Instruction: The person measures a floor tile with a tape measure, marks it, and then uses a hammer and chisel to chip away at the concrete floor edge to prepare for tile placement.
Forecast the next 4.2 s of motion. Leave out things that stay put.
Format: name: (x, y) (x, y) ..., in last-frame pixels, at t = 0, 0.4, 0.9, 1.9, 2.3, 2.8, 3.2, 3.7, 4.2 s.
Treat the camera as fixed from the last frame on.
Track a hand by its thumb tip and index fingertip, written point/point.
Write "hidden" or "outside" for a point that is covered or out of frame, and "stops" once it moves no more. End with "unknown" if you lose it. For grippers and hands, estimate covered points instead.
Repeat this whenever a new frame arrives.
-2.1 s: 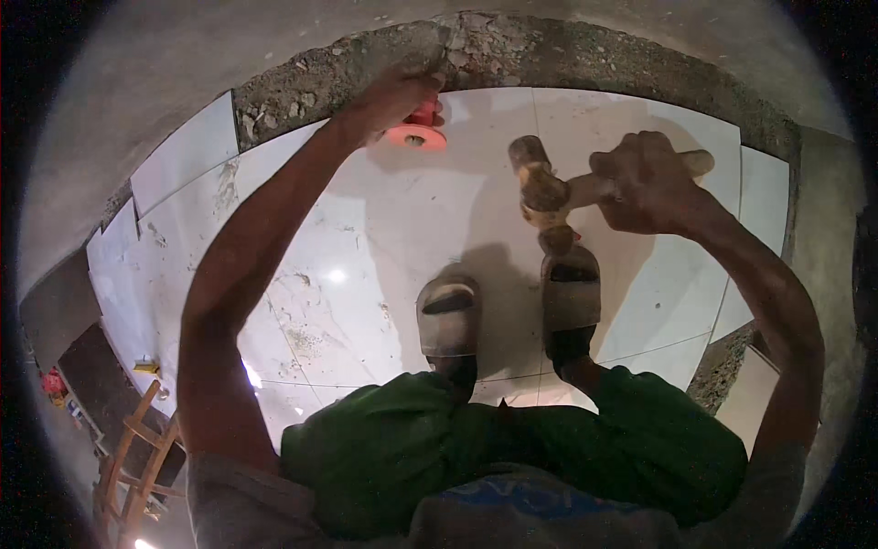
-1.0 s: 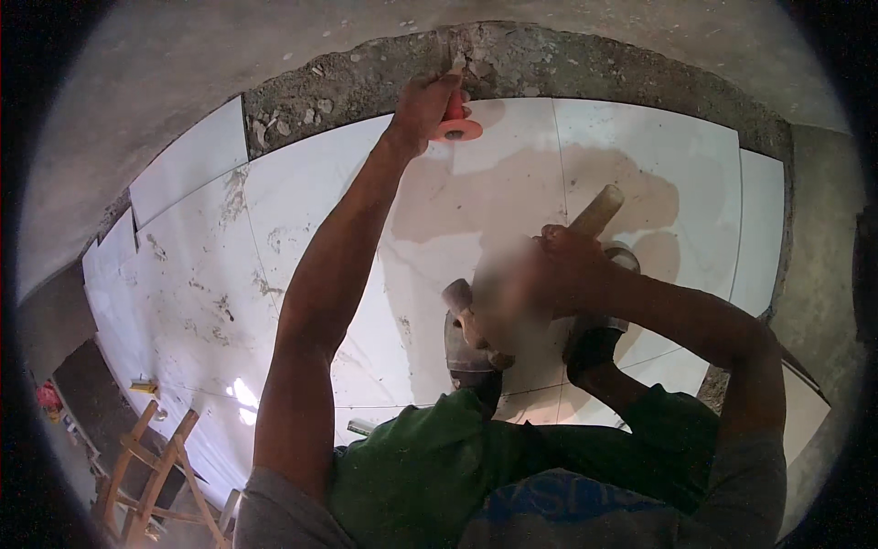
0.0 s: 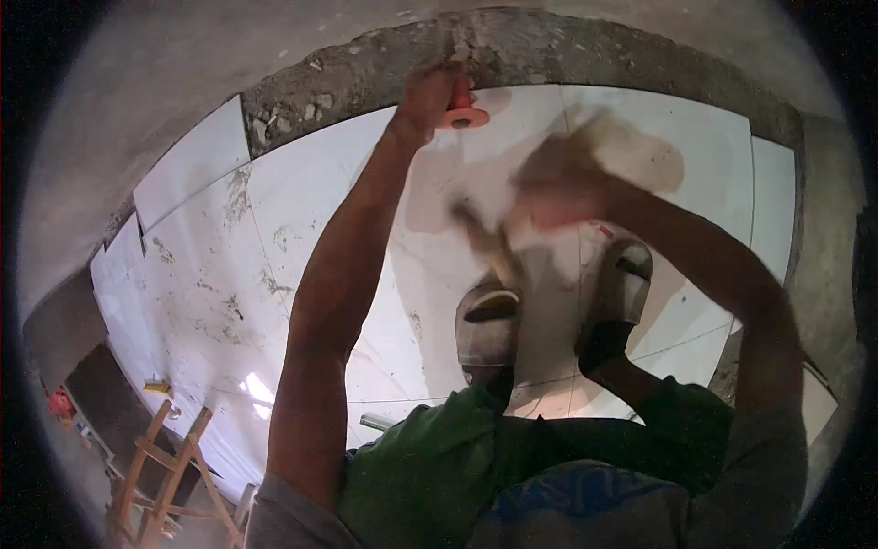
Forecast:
chisel with orange hand guard: (461, 97) (466, 95) (457, 89) (478, 71) (461, 75) (472, 72) (440, 73) (453, 71) (470, 99)
ball-peen hammer with wooden handle: (519, 220) (518, 180) (493, 193) (533, 136) (513, 142) (522, 234) (516, 258) (539, 244) (549, 223)
left hand: (462, 61)/(469, 79) (480, 88)/(467, 89) (469, 94)/(464, 83) (476, 84)/(467, 69) (462, 80)/(462, 65) (470, 74)/(463, 61) (455, 70)/(451, 59) (444, 46)/(459, 55) (463, 65)/(479, 72)
right hand: (530, 220)/(522, 203) (528, 189)/(532, 173) (525, 211)/(527, 192) (546, 210)/(538, 193) (539, 173)/(545, 153) (543, 215)/(534, 192) (542, 232)/(531, 214) (563, 247)/(562, 225) (570, 234)/(576, 217)

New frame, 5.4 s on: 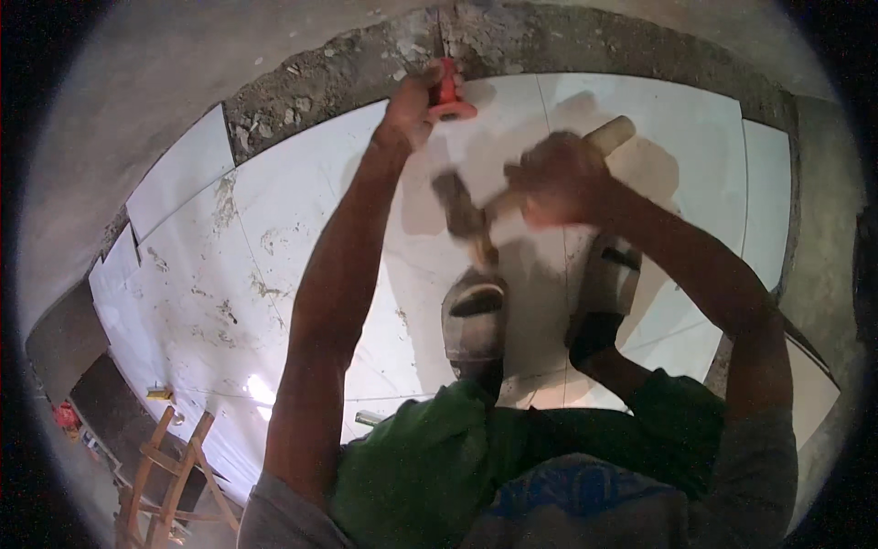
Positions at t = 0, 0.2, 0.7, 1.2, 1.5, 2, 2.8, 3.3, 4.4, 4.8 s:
chisel with orange hand guard: (447, 86) (460, 77) (448, 79) (466, 61) (436, 85) (408, 91) (409, 86) (409, 87) (436, 63) (412, 78)
ball-peen hammer with wooden handle: (508, 200) (517, 145) (503, 198) (524, 136) (514, 190) (482, 226) (461, 170) (487, 275) (509, 235) (502, 176)
left hand: (441, 66)/(461, 72) (449, 52)/(469, 58) (442, 52)/(460, 56) (454, 36)/(465, 47) (431, 55)/(445, 62) (398, 70)/(415, 73) (401, 68)/(419, 73) (403, 59)/(420, 66) (433, 55)/(440, 65) (419, 64)/(415, 76)
right hand: (541, 208)/(534, 181) (541, 173)/(539, 155) (540, 196)/(530, 173) (545, 153)/(541, 132) (542, 194)/(541, 173) (512, 227)/(503, 210) (498, 196)/(491, 175) (508, 249)/(501, 229) (529, 189)/(520, 176) (531, 174)/(525, 151)

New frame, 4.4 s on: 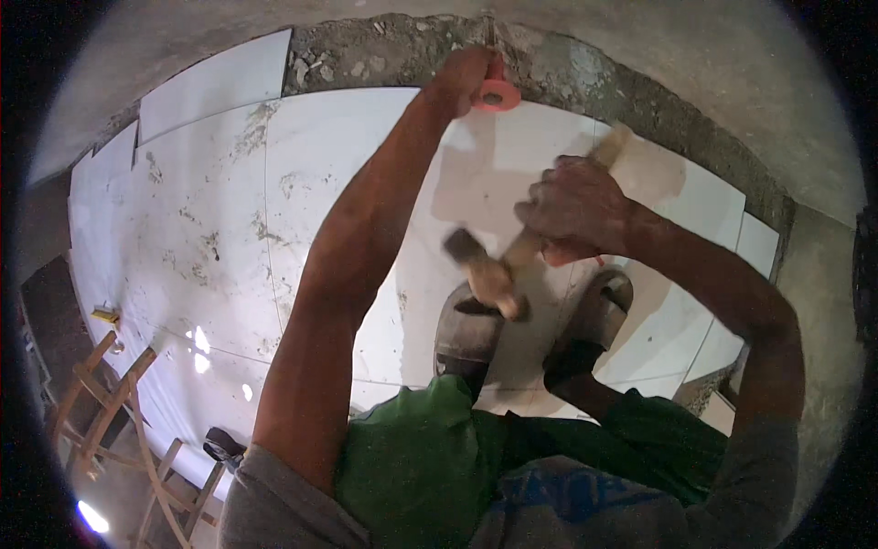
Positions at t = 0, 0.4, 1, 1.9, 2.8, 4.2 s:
chisel with orange hand guard: (494, 75) (469, 82) (476, 92) (460, 93) (453, 83) (465, 66)
ball-peen hammer with wooden handle: (524, 248) (533, 194) (537, 245) (523, 256) (482, 196) (513, 139)
left hand: (494, 68)/(497, 78) (481, 72)/(471, 81) (491, 87)/(493, 82) (457, 69)/(472, 80) (448, 64)/(463, 70) (467, 49)/(474, 61)
right hand: (552, 212)/(547, 198) (560, 199)/(559, 178) (562, 250)/(559, 230) (550, 256)/(549, 235) (511, 198)/(518, 188) (538, 156)/(541, 139)

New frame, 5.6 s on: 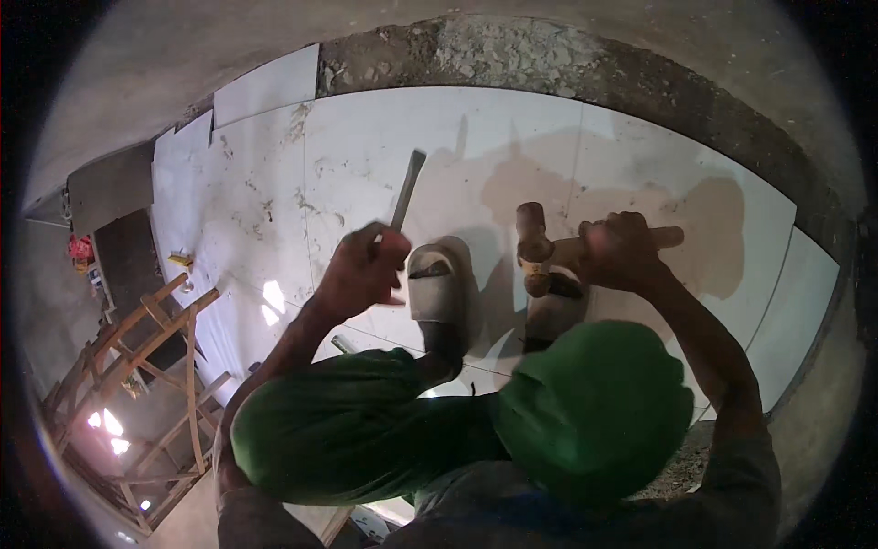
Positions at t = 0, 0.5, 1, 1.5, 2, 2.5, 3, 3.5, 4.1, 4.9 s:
chisel with orange hand guard: (394, 240) (410, 203) (376, 168) (420, 155) (394, 138) (372, 126) (330, 114) (394, 102) (407, 91) (417, 86)
ball-peen hammer with wooden handle: (569, 248) (592, 299) (527, 292) (505, 265) (471, 253) (433, 262) (401, 260) (460, 228) (408, 254) (411, 237)
left hand: (401, 247)/(400, 249) (416, 200)/(414, 211) (386, 160)/(385, 174) (429, 148)/(433, 158) (404, 133)/(405, 141) (374, 112)/(381, 127) (348, 89)/(358, 103) (392, 76)/(409, 84) (403, 67)/(412, 77) (417, 65)/(426, 71)
right hand: (587, 254)/(594, 243) (598, 315)/(607, 302) (536, 305)/(543, 285) (518, 289)/(531, 280) (488, 272)/(502, 264) (439, 284)/(456, 273) (427, 282)/(440, 258) (480, 238)/(483, 219) (430, 245)/(432, 228) (431, 216)/(429, 198)

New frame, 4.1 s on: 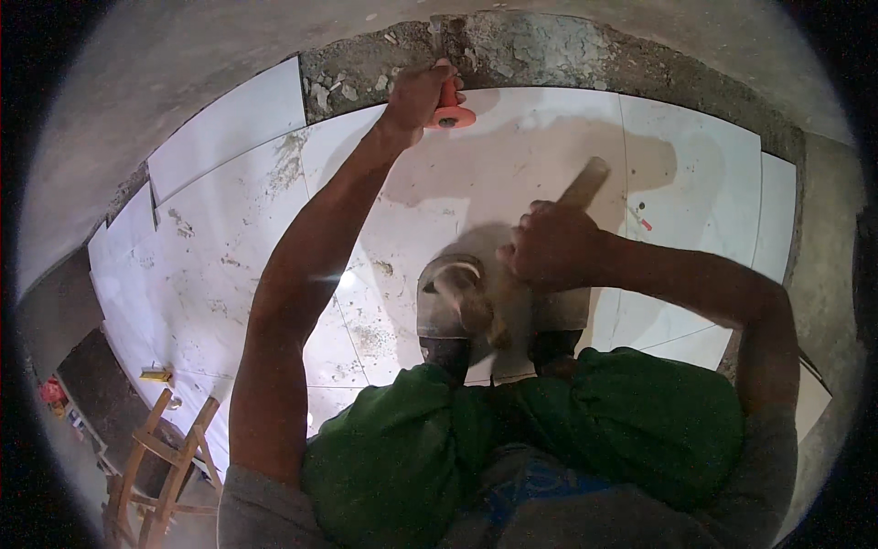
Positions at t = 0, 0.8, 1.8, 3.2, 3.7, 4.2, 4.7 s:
chisel with orange hand guard: (449, 96) (453, 90) (448, 83) (448, 89) (438, 83) (436, 88) (376, 124)
ball-peen hammer with wooden handle: (508, 279) (513, 258) (501, 171) (518, 184) (492, 141) (508, 164) (527, 195)
left hand: (444, 68)/(451, 80) (455, 65)/(460, 73) (460, 72)/(455, 77) (446, 70)/(454, 79) (431, 64)/(444, 70) (436, 89)/(434, 82) (391, 119)/(385, 106)
right hand: (529, 262)/(528, 243) (529, 230)/(524, 211) (536, 168)/(531, 153) (544, 179)/(541, 164) (522, 169)/(519, 152) (528, 158)/(526, 144) (548, 197)/(547, 178)

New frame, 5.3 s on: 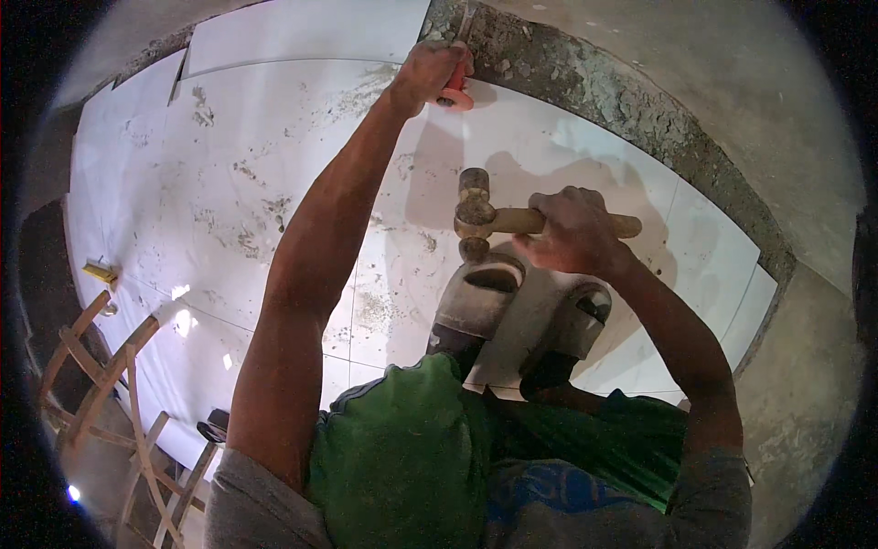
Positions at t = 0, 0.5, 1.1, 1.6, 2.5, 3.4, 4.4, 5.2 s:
chisel with orange hand guard: (456, 77) (448, 74) (461, 77) (457, 71) (475, 64) (481, 82) (481, 75) (488, 71)
ball-peen hammer with wooden handle: (519, 220) (483, 148) (481, 247) (490, 136) (491, 171) (528, 210) (485, 165) (511, 170)
left hand: (479, 87)/(466, 65) (472, 103)/(461, 73) (477, 71)/(467, 69) (470, 67)/(468, 60) (484, 55)/(477, 57) (490, 78)/(492, 67) (493, 82)/(491, 70) (496, 71)/(494, 58)
right hand: (524, 239)/(540, 221) (496, 187)/(510, 160) (507, 223)/(504, 194) (497, 191)/(509, 166) (501, 186)/(514, 165) (529, 229)/(555, 207) (497, 189)/(521, 163) (517, 180)/(539, 152)

